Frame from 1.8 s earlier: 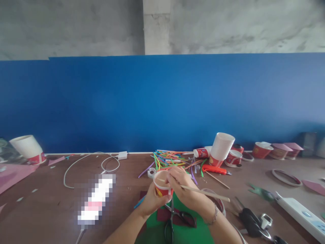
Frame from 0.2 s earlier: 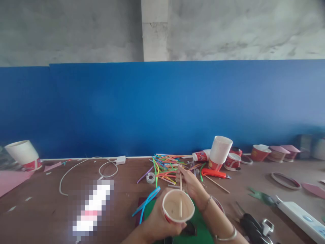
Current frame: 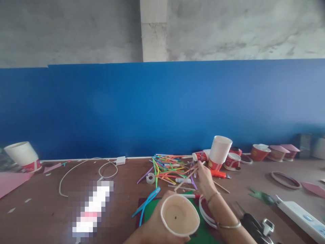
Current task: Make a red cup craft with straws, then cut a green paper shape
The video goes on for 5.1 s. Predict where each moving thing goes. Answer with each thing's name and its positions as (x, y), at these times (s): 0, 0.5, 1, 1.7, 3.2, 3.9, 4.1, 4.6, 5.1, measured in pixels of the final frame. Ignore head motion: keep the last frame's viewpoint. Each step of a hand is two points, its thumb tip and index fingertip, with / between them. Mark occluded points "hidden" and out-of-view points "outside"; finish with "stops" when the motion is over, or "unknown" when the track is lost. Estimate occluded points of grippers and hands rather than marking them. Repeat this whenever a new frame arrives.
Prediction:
red paper cup: (180, 216) (168, 196) (171, 206) (163, 192) (162, 193) (150, 178) (153, 177) (156, 184) (148, 179)
wooden stick: (189, 176) (188, 181) (186, 179) (224, 155) (162, 183) (153, 181) (158, 176) (163, 181) (163, 179)
left hand: (187, 243)/(182, 200) (173, 205)/(166, 181) (176, 213)/(171, 189) (165, 194)/(159, 178) (165, 194)/(162, 181) (158, 181)/(150, 173) (160, 182)/(154, 174) (163, 186)/(160, 176) (154, 177)/(149, 171)
right hand: (196, 158)/(197, 167) (206, 152)/(202, 163) (191, 159)/(190, 170) (195, 163)/(186, 166) (168, 196)/(167, 204) (170, 198)/(175, 210) (175, 197)/(176, 205) (167, 183)/(167, 193) (172, 180)/(166, 183)

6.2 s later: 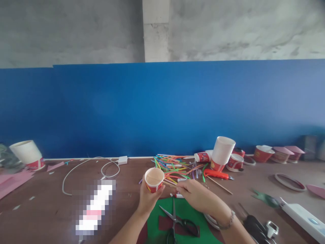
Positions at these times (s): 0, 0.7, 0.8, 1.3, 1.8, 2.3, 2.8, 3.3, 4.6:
red paper cup: (154, 180) (164, 184) (156, 181) (172, 199) (163, 186) (168, 191) (166, 189) (164, 188) (162, 188)
wooden stick: (170, 182) (167, 185) (163, 182) (174, 204) (175, 174) (197, 161) (196, 165) (193, 167) (181, 181)
left hand: (163, 186)/(154, 172) (171, 194)/(165, 177) (166, 187)/(158, 173) (178, 223)/(179, 195) (175, 192)/(170, 177) (175, 203)/(167, 179) (174, 200)/(165, 177) (175, 202)/(166, 180) (162, 189)/(170, 187)
right hand: (179, 185)/(179, 199) (174, 188)/(173, 199) (176, 186)/(177, 198) (177, 172)/(178, 185) (177, 166)/(178, 173) (214, 153)/(214, 159) (203, 154)/(204, 164) (198, 155)/(201, 163) (171, 182)/(173, 184)

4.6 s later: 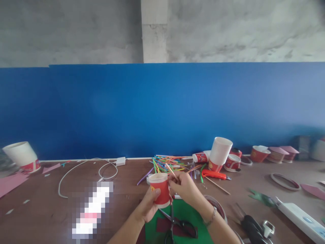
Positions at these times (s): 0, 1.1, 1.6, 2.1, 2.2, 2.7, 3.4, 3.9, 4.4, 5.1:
red paper cup: (160, 190) (159, 189) (160, 191) (160, 192) (160, 193) (160, 195) (160, 195) (160, 195) (163, 200) (161, 197)
wooden stick: (179, 182) (177, 180) (186, 196) (184, 194) (184, 196) (182, 193) (179, 185) (177, 185) (177, 191) (179, 186)
left hand: (160, 190)/(168, 188) (157, 181)/(168, 189) (157, 184)/(168, 190) (155, 184)/(169, 193) (156, 184)/(170, 195) (155, 184)/(169, 194) (155, 185)/(170, 195) (156, 184)/(169, 200) (159, 188)/(170, 209) (157, 185)/(170, 201)
right hand: (169, 183)/(171, 185) (170, 181)/(171, 184) (167, 182)/(170, 186) (167, 186)/(166, 181) (166, 187)/(167, 186) (167, 185)/(169, 189) (166, 185)/(167, 190) (168, 191)/(166, 189) (179, 200)/(176, 200) (173, 193)/(167, 195)

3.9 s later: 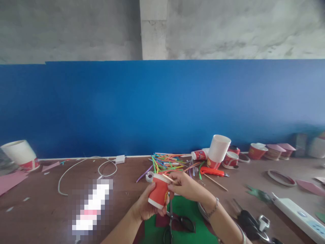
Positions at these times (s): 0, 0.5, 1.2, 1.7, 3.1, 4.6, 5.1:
wooden stick: (175, 182) (176, 188) (178, 182) (182, 193) (181, 192) (178, 174) (174, 176)
left hand: (155, 181)/(168, 196) (158, 185)/(169, 205) (156, 182)/(169, 197) (154, 182)/(168, 193) (154, 184)/(168, 197) (167, 199)/(154, 181) (165, 193)/(153, 176)
right hand: (167, 187)/(165, 186) (177, 197)/(174, 196) (172, 190)/(166, 192) (167, 188)/(163, 187) (166, 192)/(164, 193) (185, 163)/(182, 169) (179, 168)/(176, 174)

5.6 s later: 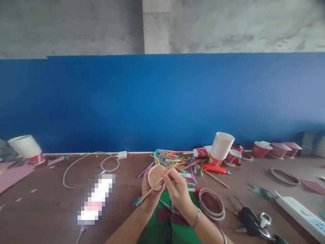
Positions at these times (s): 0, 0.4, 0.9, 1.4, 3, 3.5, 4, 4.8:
red paper cup: (157, 178) (164, 179) (161, 176) (162, 176) (148, 169) (138, 171) (141, 175) (141, 175)
wooden stick: (157, 184) (168, 172) (166, 172) (168, 174) (174, 175) (172, 185) (173, 185) (184, 199)
joined blue straws: (138, 201) (138, 201) (138, 201) (138, 201) (138, 201) (138, 201) (138, 201) (161, 192)
left hand: (166, 182)/(155, 169) (170, 183)/(164, 171) (165, 181)/(156, 168) (165, 181)/(157, 168) (155, 174)/(147, 165) (143, 178)/(137, 167) (143, 178)/(133, 167) (166, 173)/(167, 176)
right hand: (164, 175)/(163, 181) (184, 157)/(183, 164) (164, 178)/(166, 174) (166, 180)/(166, 183) (176, 176)/(171, 178) (175, 186)/(171, 183) (176, 184)/(173, 179) (163, 171)/(162, 177)

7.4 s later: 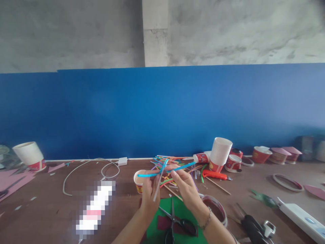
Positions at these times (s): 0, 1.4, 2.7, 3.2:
joined blue straws: (164, 171) (167, 171) (164, 178) (168, 180)
left hand: (159, 176)/(160, 172) (162, 177)/(165, 172) (165, 174)/(170, 173) (171, 178)/(175, 180)
right hand: (171, 172)/(166, 169) (170, 172)/(165, 170) (168, 183)/(167, 189) (167, 178)/(173, 187)

